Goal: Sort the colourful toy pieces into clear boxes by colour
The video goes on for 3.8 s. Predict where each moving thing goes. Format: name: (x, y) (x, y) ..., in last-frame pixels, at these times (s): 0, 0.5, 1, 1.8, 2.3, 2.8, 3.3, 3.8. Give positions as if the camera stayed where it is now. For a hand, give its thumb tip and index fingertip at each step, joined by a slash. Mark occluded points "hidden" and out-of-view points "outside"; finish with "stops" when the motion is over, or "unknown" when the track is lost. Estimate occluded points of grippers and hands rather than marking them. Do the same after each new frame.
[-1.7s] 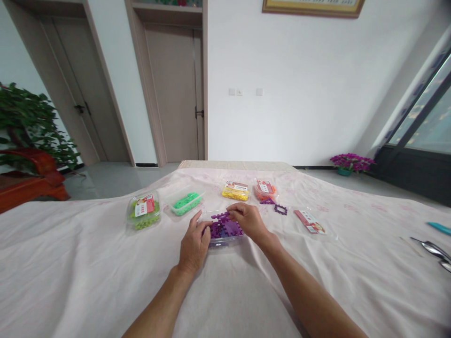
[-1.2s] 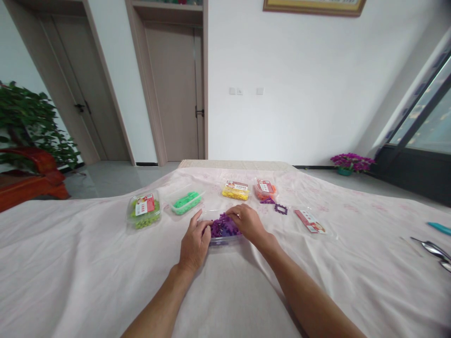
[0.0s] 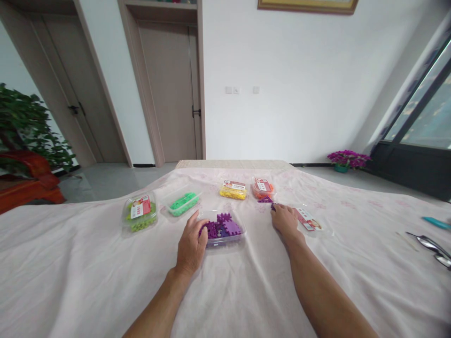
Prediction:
purple square frame piece: (275, 207) (263, 210) (224, 221) hidden hidden hidden hidden hidden
flat purple toothed piece: (264, 200) (264, 200) (264, 200) (263, 201) (263, 202) (228, 207) (216, 223) (214, 224)
left hand: (204, 228)/(209, 221) (205, 229)/(208, 220) (203, 228)/(207, 218) stops
right hand: (274, 211)/(273, 206) (262, 209)/(259, 208) (229, 213)/(227, 213) (264, 205)/(263, 197) (263, 202)/(263, 200) (233, 204)/(229, 201) (220, 217)/(217, 217) (223, 220)/(220, 220)

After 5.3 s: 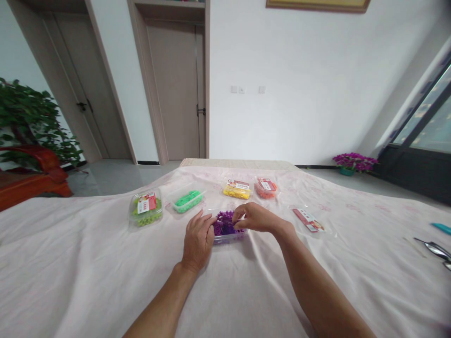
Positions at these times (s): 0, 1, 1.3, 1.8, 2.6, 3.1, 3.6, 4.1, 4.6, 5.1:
clear lid with red label: (308, 220) (308, 220) (308, 220) (308, 220) (308, 220) (308, 220) (307, 220) (281, 210) (228, 219) (227, 222)
left hand: (211, 228)/(218, 219) (211, 227)/(218, 219) (211, 227)/(217, 219) (206, 224)/(204, 207) (234, 238)/(239, 226) (206, 223)/(201, 208) (206, 220)/(203, 209) (208, 218)/(206, 208) (208, 220)/(205, 210) (203, 223)/(203, 212)
right hand: (237, 227)/(234, 225) (228, 217)/(223, 217) (231, 214)/(227, 215) (256, 199)/(251, 194) (264, 211)/(259, 209) (257, 221)/(258, 212) (293, 223)/(309, 212) (279, 220)/(290, 207) (235, 244)/(234, 207) (252, 208)/(243, 206)

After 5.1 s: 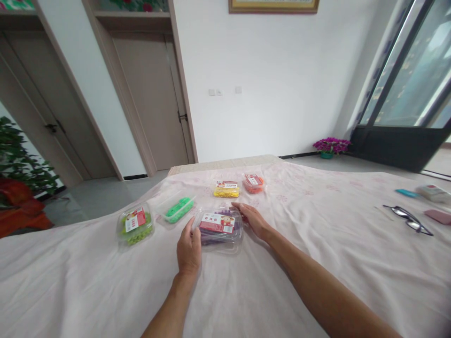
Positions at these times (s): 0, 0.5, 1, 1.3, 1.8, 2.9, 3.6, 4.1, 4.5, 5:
clear box of purple pieces: (220, 234) (221, 234) (222, 232) (222, 232) (222, 232) (273, 206) (284, 201) (293, 190) (296, 189) (296, 189)
clear lid with red label: (218, 223) (218, 223) (220, 221) (220, 220) (220, 221) (273, 198) (284, 194) (293, 185) (296, 183) (296, 183)
clear box of orange pieces: (254, 183) (254, 183) (254, 183) (254, 183) (254, 183) (254, 183) (254, 183) (254, 183) (253, 183) (266, 191)
left hand: (195, 228)/(194, 218) (196, 229)/(193, 221) (196, 229)/(195, 227) unknown
right hand: (239, 205)/(232, 205) (238, 213)/(232, 206) (236, 207)/(233, 210) (235, 208)/(236, 212) (233, 207)/(235, 213) (282, 193)/(284, 195) (282, 203)/(287, 198) (282, 191)/(286, 184) (258, 187)/(255, 187) (274, 197)/(268, 195)

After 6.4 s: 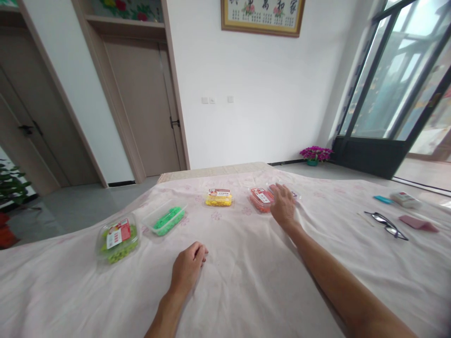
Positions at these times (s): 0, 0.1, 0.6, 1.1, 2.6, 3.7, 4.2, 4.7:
clear box of yellow pieces: (218, 197) (218, 197) (220, 197) (241, 201) stops
clear box of mint green pieces: (168, 220) (168, 220) (168, 220) (168, 220) (196, 220) (223, 215) (224, 212) (224, 212)
left hand: (203, 247)/(207, 256) (203, 247)/(207, 256) (203, 246)/(206, 255) (203, 246)/(207, 256) (212, 222)/(213, 219) (215, 207)/(205, 200) (136, 225)/(110, 224) unknown
right hand: (274, 202)/(269, 189) (259, 203)/(250, 194) (233, 200)/(230, 200) (236, 212)/(233, 211) (236, 238)/(234, 239) stops

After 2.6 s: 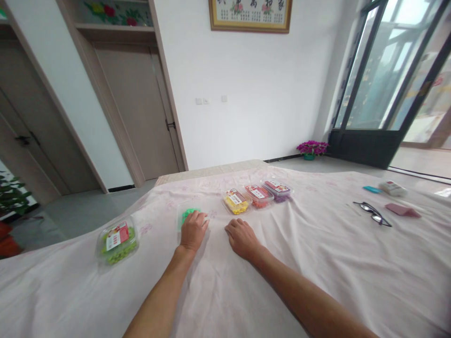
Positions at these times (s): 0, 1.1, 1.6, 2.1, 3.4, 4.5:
clear box of mint green pieces: (190, 219) (218, 213) (219, 209) stops
clear box of lime green pieces: (118, 242) (118, 242) (120, 242) hidden hidden (196, 212)
left hand: (206, 220)/(207, 217) (209, 206)/(200, 200) (134, 227)/(109, 227) unknown
right hand: (230, 234)/(228, 235) (229, 232)/(227, 234) (229, 233)/(226, 233) (229, 233)/(226, 233) (261, 202)/(270, 188) (268, 231)/(267, 220)

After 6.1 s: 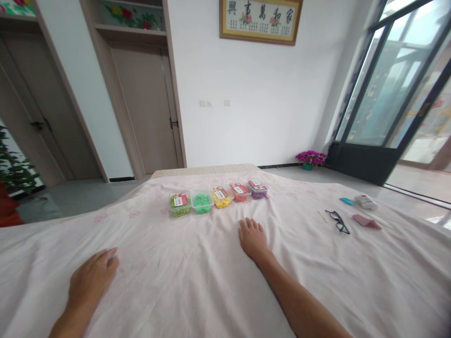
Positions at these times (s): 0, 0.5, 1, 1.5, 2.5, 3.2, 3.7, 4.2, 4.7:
clear box of mint green pieces: (202, 203) (202, 203) (202, 203) (202, 203) (202, 203) (199, 199) (191, 216) (189, 222) (189, 222)
left hand: (115, 259)/(115, 250) (112, 259)/(116, 250) (112, 261)/(115, 250) (111, 259)/(115, 250) (124, 238)/(127, 237) (151, 227)/(152, 221) (166, 225)/(172, 217) (182, 246)/(183, 220) (175, 232)/(182, 230)
right hand: (241, 230)/(241, 222) (242, 229)/(241, 223) (243, 229)/(241, 223) (243, 229)/(241, 223) (242, 228)/(241, 225) (194, 209)/(195, 206) (179, 229)/(182, 228) (215, 208)/(216, 201) (204, 212)/(201, 210)

